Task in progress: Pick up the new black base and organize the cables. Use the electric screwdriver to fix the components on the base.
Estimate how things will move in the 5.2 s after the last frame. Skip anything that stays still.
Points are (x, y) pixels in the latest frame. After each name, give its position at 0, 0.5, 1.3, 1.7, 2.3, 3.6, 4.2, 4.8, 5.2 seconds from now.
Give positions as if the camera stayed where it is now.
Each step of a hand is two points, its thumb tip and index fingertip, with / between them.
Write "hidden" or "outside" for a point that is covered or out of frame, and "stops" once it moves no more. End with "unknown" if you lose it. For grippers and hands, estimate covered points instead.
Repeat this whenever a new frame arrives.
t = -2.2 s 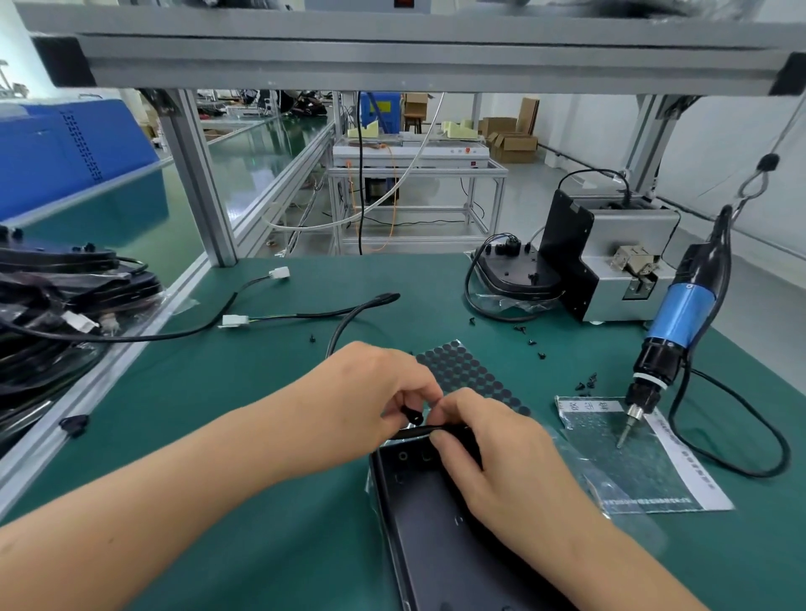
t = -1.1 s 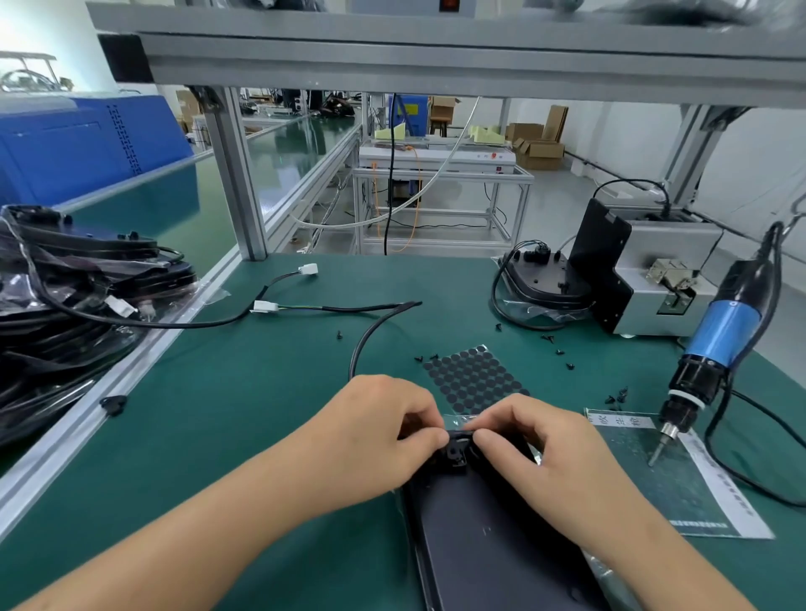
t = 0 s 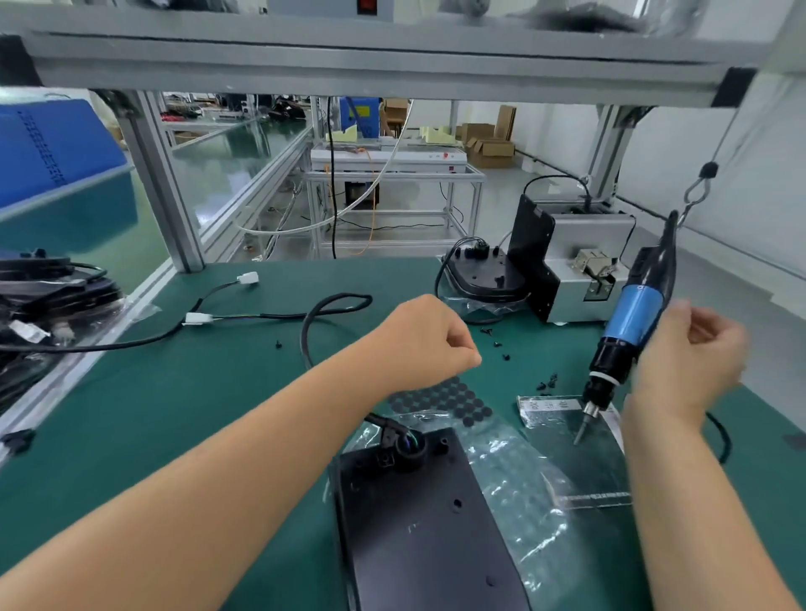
black oval plastic base: (426, 535) (426, 535) (426, 535) (426, 535) (426, 535) (251, 530) (390, 530) (382, 488) (382, 488)
blue electric screwdriver: (632, 317) (628, 310) (649, 315) (655, 315) (659, 318) (631, 334) (616, 310) (650, 268) (651, 285)
clear sheet of black round pads: (485, 441) (485, 441) (485, 441) (499, 436) (486, 454) (486, 454) (486, 454) (476, 446) (455, 437)
left hand: (476, 350)/(476, 364) (539, 365)/(524, 358) (546, 411)/(505, 391) (541, 416)/(520, 392) (554, 370)/(536, 359) (300, 444)/(317, 395) (478, 407)/(407, 409) (467, 461)/(484, 399) (439, 319)/(438, 317)
right hand: (686, 301)/(689, 305) (607, 308)/(610, 321) (639, 323)/(640, 327) (644, 326)/(645, 329) (647, 325)/(645, 331) (600, 324)/(619, 348) (592, 303)/(611, 328) (619, 259)/(624, 274) (606, 274)/(616, 290)

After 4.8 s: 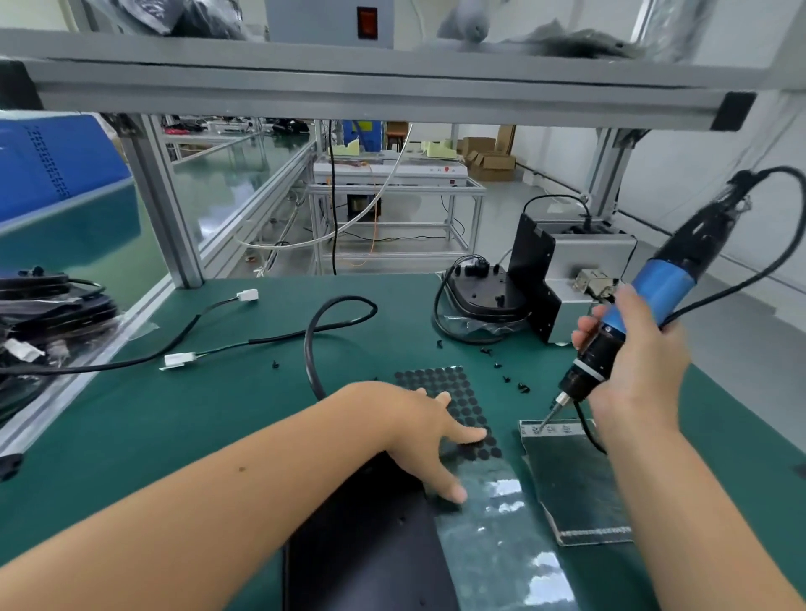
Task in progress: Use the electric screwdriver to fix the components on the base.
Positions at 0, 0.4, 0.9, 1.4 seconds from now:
blue electric screwdriver: (652, 296) (650, 314) (630, 325) (632, 329)
clear sheet of black round pads: (476, 472) (455, 462) stops
left hand: (466, 492)/(484, 424) (438, 339)/(438, 337) (429, 337)/(441, 335) (456, 341)/(471, 321)
right hand: (621, 284)/(626, 299) (608, 298)/(618, 314) (591, 324)/(603, 324) (606, 333)/(619, 349)

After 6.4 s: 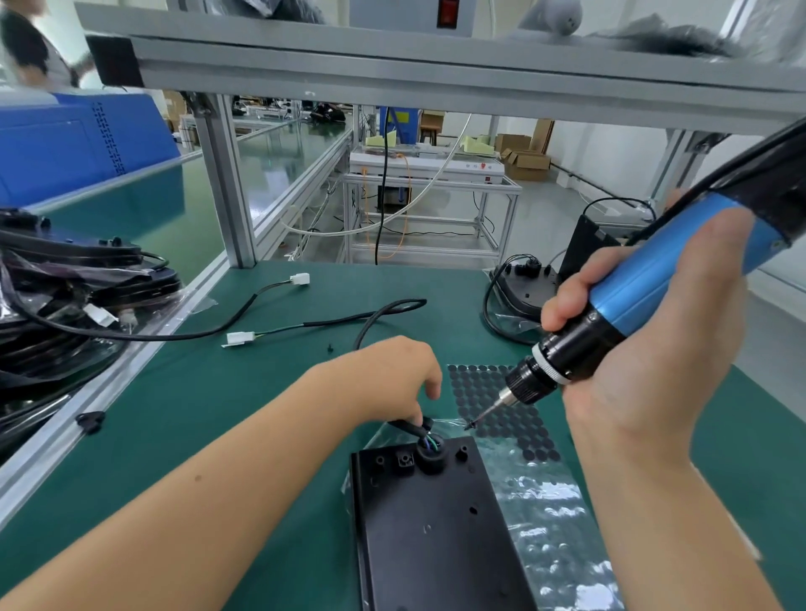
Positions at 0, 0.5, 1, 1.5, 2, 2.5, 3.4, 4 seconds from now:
black oval plastic base: (435, 535) (435, 535) (435, 535) (435, 535) (435, 535) (435, 535) (436, 562) (436, 559)
blue electric screwdriver: hidden hidden (696, 318) (702, 346) (718, 354) (703, 359) (710, 371) (710, 371)
small black cable clamp: (426, 423) (443, 351) (393, 447) (410, 462) (420, 463) (414, 456) (402, 390) (394, 403)
left hand: (425, 411)/(440, 391) (444, 368)/(459, 345) (389, 444)/(401, 430) (420, 484)/(413, 446) (410, 479)/(422, 450) (406, 469)/(417, 442) (401, 373)/(414, 379) (392, 381)/(405, 390)

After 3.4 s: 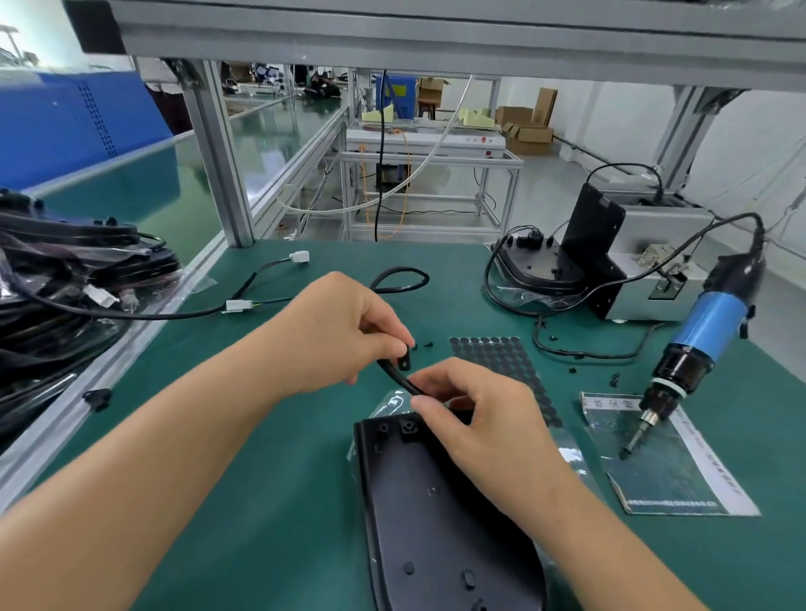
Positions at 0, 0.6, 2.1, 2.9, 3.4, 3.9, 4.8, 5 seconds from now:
black cable with white connector: (419, 276) (417, 278) (406, 304) stops
blue electric screwdriver: (709, 328) (709, 328) (709, 328) hidden hidden hidden (431, 258) (431, 253)
small black cable clamp: (404, 359) (396, 372) (410, 416) hidden hidden hidden (410, 421) (408, 423)
left hand: (402, 342)/(416, 348) (394, 350)/(407, 359) (409, 397)/(415, 406) unknown
right hand: (416, 400)/(405, 386) (415, 399)/(401, 387) outside/(794, 335) unknown

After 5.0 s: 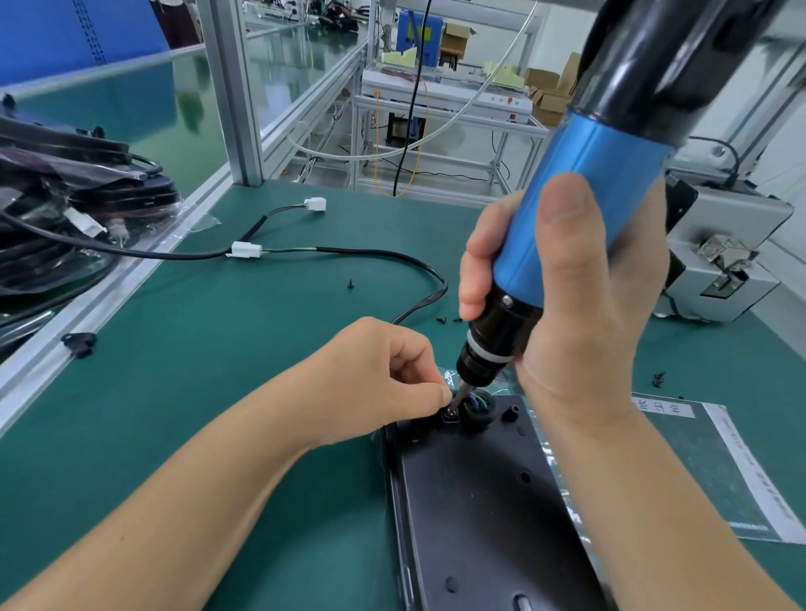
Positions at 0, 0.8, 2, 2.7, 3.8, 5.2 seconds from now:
blue electric screwdriver: (586, 208) outside (792, 334) stops
clear sheet of black round pads: (554, 466) (554, 466) (577, 453) (558, 438) (555, 436) (567, 400)
left hand: (446, 394)/(437, 406) (444, 393)/(441, 403) (581, 451)/(562, 379) (555, 402)/(539, 378) (557, 400)/(531, 374) (509, 343)/(507, 320)
right hand: (541, 172)/(528, 171) outside/(799, 105) (558, 433)/(550, 366) (568, 378)/(564, 372) (573, 379)/(571, 367) (512, 472)/(516, 485)

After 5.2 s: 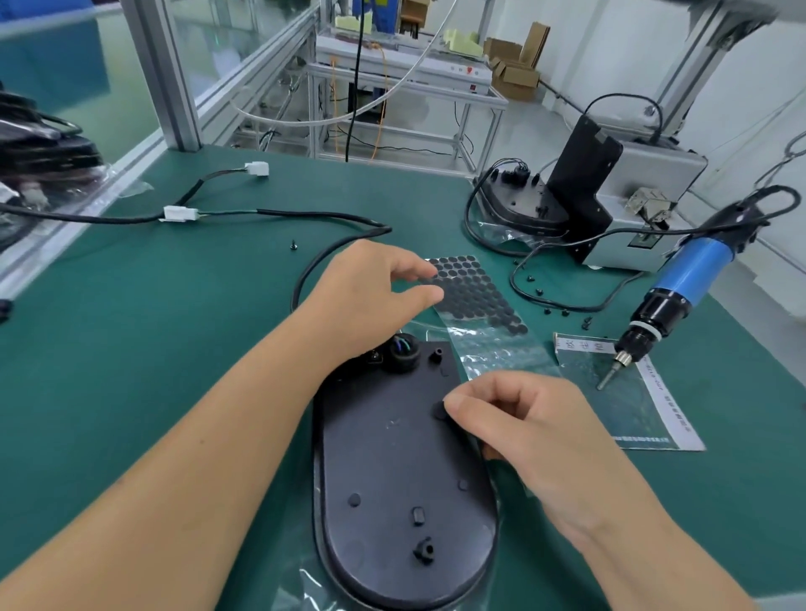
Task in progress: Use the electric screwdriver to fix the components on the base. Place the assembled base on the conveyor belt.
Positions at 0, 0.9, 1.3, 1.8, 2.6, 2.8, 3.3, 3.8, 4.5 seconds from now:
black oval plastic base: (403, 469) (403, 469) (403, 469) (403, 469) (403, 469) (403, 469) (403, 469) (385, 447) (164, 307)
black cable with white connector: (378, 227) (378, 227) (378, 227) (374, 225) (412, 230) (409, 277) (416, 495) (386, 490) (204, 359)
left hand: (438, 289)/(440, 269) (436, 286)/(438, 270) (436, 283)/(435, 268) (313, 225)/(296, 215) (339, 243)/(381, 227) (323, 266)/(378, 251) (351, 298)/(346, 334) (359, 364)/(321, 364) (149, 325)/(139, 297)
right hand: (435, 401)/(437, 411) (436, 415)/(439, 419) (424, 397)/(451, 378) (462, 392)/(464, 385) (496, 156)/(472, 205) (485, 188)/(466, 187) (487, 446)/(479, 411) (469, 419)/(444, 366) (268, 247)/(265, 300)

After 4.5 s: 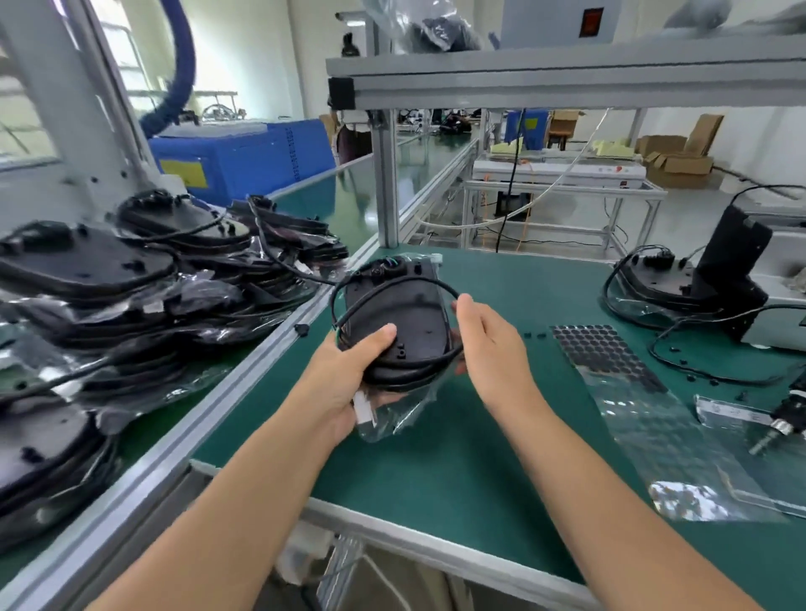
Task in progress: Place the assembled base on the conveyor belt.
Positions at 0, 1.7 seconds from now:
black oval plastic base: (401, 325) (103, 179)
black cable with white connector: (403, 369) (162, 152)
left hand: (398, 330)/(388, 320) (101, 190)/(83, 209)
right hand: (463, 293)/(451, 328) (374, 321)/(362, 331)

